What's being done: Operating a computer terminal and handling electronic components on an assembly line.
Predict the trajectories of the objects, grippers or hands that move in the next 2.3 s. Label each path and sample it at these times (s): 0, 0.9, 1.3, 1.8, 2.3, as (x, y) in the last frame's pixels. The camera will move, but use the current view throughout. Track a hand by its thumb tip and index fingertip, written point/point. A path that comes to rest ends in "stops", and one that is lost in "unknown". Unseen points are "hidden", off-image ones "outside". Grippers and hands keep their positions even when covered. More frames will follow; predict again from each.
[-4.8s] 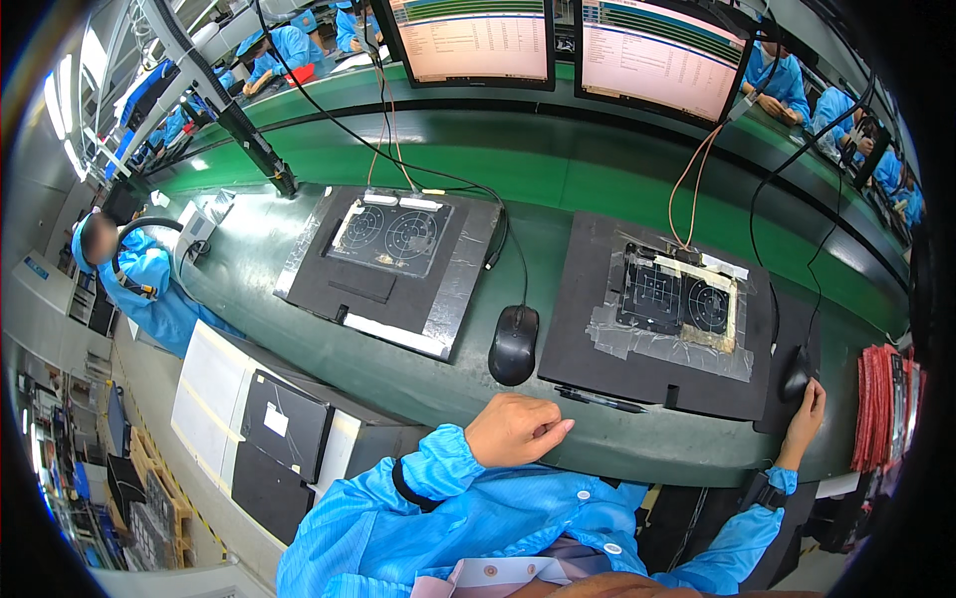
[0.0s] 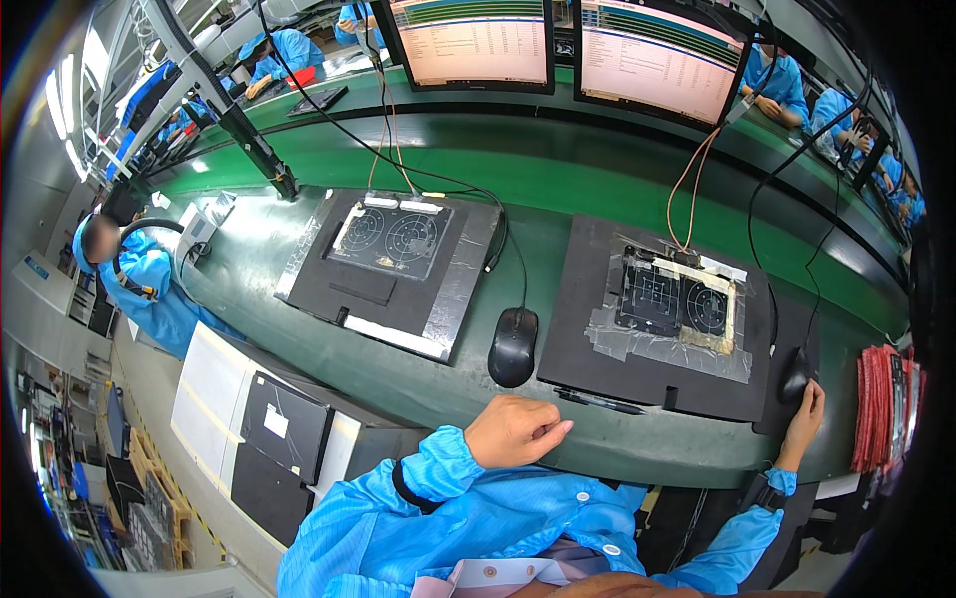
left hand: (567, 426)/(540, 432) (543, 416)/(519, 425) (549, 437)/(536, 454) (543, 477)/(554, 481) (534, 460)/(551, 438)

